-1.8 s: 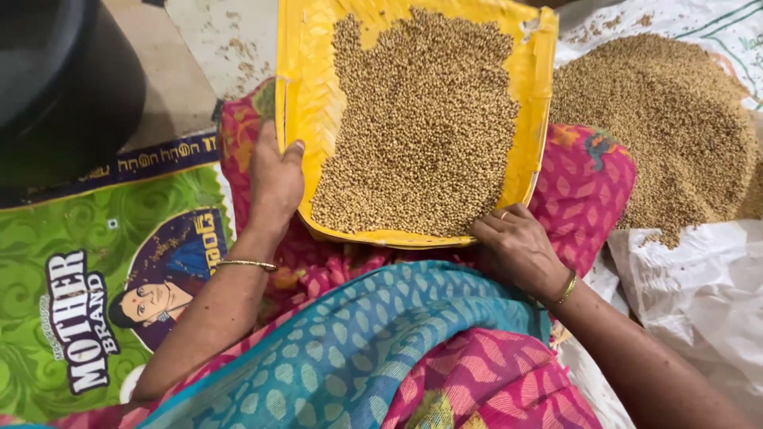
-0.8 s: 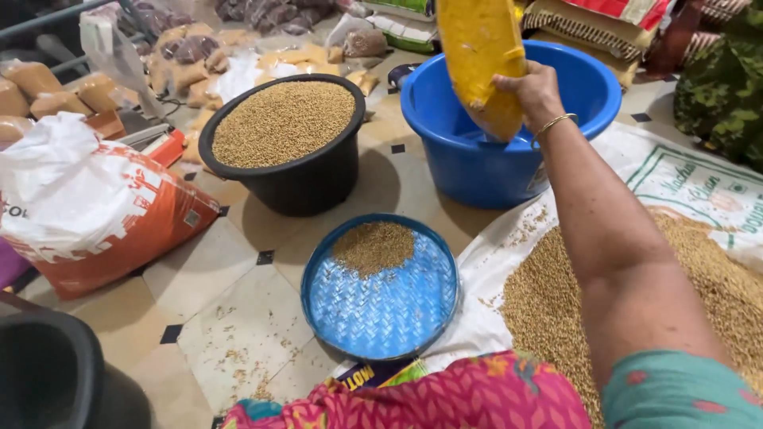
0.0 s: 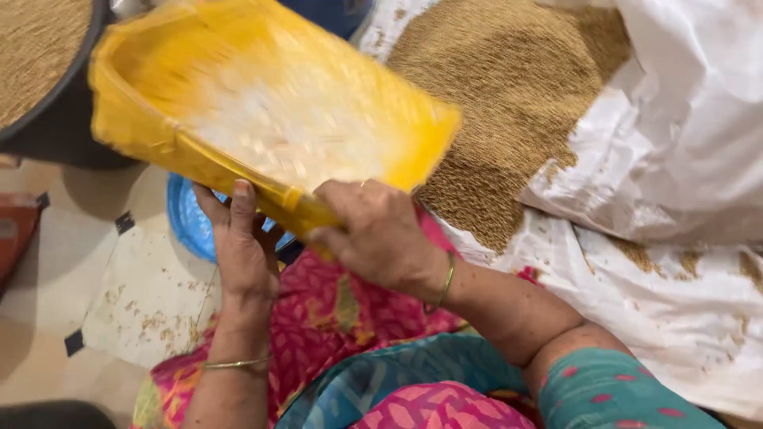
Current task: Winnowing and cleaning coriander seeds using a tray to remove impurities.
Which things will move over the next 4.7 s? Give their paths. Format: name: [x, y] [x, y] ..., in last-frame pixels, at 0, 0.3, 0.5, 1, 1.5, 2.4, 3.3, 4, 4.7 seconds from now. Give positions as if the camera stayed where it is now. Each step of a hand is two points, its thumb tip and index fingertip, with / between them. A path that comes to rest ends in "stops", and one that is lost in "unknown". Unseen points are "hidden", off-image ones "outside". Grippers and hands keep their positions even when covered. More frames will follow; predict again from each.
yellow winnowing tray: [268, 113] [407, 162] [431, 149] [431, 142] [413, 137] [343, 184] [154, 300] [232, 309] [133, 306]
left hand: [240, 188]/[191, 164] [344, 171]/[310, 153] [380, 153]/[332, 131] [363, 151]/[347, 112] [363, 160]/[319, 139] [294, 290]/[270, 251] outside/[124, 422] outside/[128, 412] outside
right hand: [310, 235]/[325, 209] [369, 228]/[388, 207] [393, 228]/[402, 182] [563, 88]/[569, 88] [463, 5]/outside [525, 98]/[516, 81] [358, 317]/[346, 293] [366, 240]/[354, 234] [230, 217]/[256, 196]

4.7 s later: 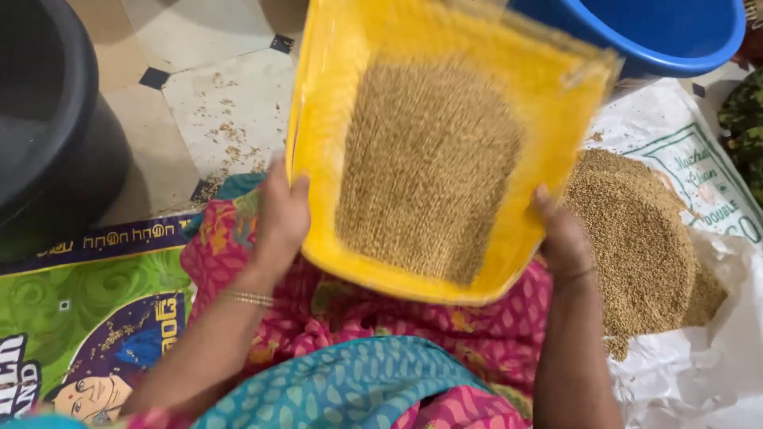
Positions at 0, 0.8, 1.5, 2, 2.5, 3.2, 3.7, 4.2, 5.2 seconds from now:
yellow winnowing tray: [441, 149] [472, 110] [467, 117] [410, 203] [419, 184] [414, 219] [434, 166] [483, 127] [475, 116]
left hand: [304, 175]/[290, 152] [293, 123]/[280, 95] [291, 128]/[283, 107] [303, 217]/[298, 205] [314, 207]/[305, 181] [317, 218]/[309, 207] [322, 190]/[315, 167] [313, 161]/[302, 134] [303, 116]/[288, 87]
right hand: [538, 188]/[526, 191] [608, 155]/[589, 154] [586, 159]/[571, 159] [512, 227]/[487, 227] [512, 224]/[492, 222] [515, 230]/[498, 232] [518, 219]/[494, 221] [569, 205]/[542, 198] [597, 167]/[598, 165]

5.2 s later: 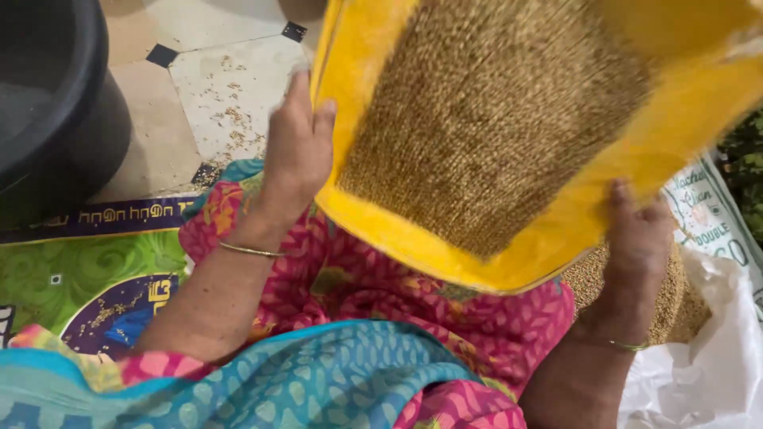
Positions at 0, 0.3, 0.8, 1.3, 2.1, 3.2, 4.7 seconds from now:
yellow winnowing tray: [507, 119] [450, 161] [537, 100] [467, 160] [525, 129] [534, 124] [485, 142]
left hand: [332, 102]/[318, 69] [329, 168]/[336, 139] [323, 89]/[314, 57] [318, 169]/[308, 145] [335, 148]/[324, 115] [346, 84]/[335, 52] [346, 154]/[343, 144]
right hand: [620, 182]/[618, 180] [532, 223]/[506, 218] [673, 174]/[640, 150] [574, 220]/[554, 226] [639, 219]/[592, 208] [661, 192]/[641, 179] [558, 221]/[539, 204]

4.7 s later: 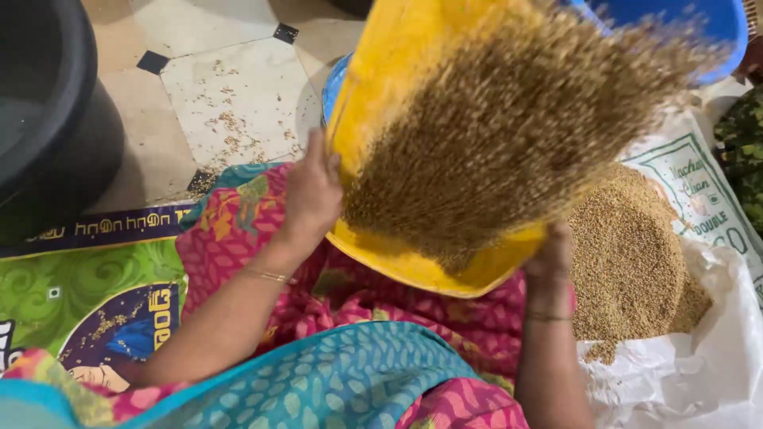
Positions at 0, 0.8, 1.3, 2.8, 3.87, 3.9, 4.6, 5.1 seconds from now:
yellow winnowing tray: [477, 137] [412, 222] [411, 221] [420, 220] [415, 205] [416, 205] [444, 174] [412, 222]
left hand: [335, 157]/[332, 147] [312, 212]/[309, 198] [313, 207]/[308, 191] [318, 215]/[312, 204] [317, 213]/[303, 190] [317, 214]/[303, 190] [311, 179]/[295, 154] [311, 212]/[307, 198]
right hand: [555, 214]/[536, 196] [503, 236]/[487, 234] [500, 244]/[486, 236] [517, 241]/[499, 239] [489, 249]/[486, 250] [489, 249]/[486, 251] [540, 225]/[540, 214] [512, 246]/[497, 246]

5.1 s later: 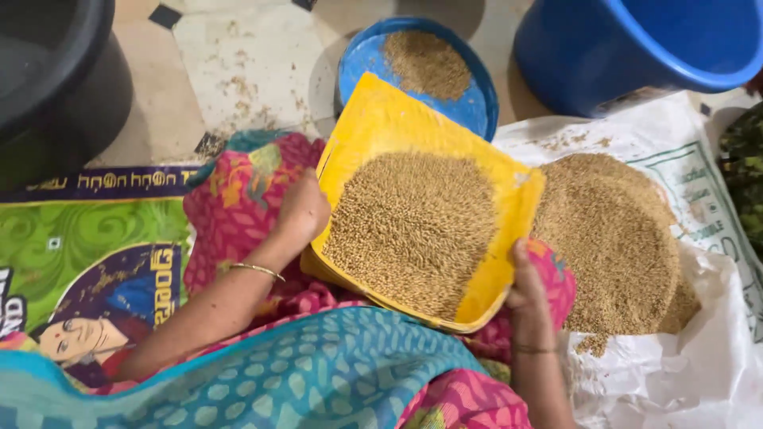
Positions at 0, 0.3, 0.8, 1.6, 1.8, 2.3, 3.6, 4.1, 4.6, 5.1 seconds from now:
yellow winnowing tray: [420, 209] [529, 131] [467, 167] [551, 110] [434, 202] [493, 125] [424, 201] [427, 203] [425, 208] [419, 203]
left hand: [318, 190]/[315, 176] [339, 118]/[325, 78] [332, 149]/[319, 121] [371, 106]/[359, 66] [335, 181]/[334, 161] [349, 140]/[345, 120] [330, 210]/[324, 196] [332, 210]/[324, 195] [327, 212]/[319, 196] [325, 209]/[320, 195]
right hand: [519, 241]/[502, 240] [656, 228]/[618, 209] [572, 239]/[553, 239] [629, 220]/[597, 197] [526, 238]/[507, 232] [557, 218]/[539, 216] [490, 183]/[498, 185] [413, 191]/[420, 174] [383, 227]/[385, 225] [362, 246]/[364, 245]

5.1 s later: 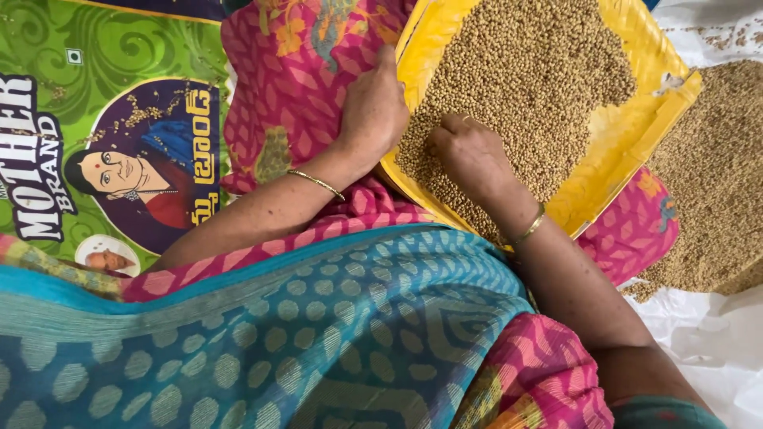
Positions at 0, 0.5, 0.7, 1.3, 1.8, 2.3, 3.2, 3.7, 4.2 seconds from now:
right hand: [436, 146]/[439, 145] [482, 144]/[471, 130] [460, 157]/[449, 152] [463, 129]/[448, 127] [589, 83]/[616, 69] [455, 196]/[451, 137] [513, 87]/[516, 81] [493, 59]/[490, 59] unknown

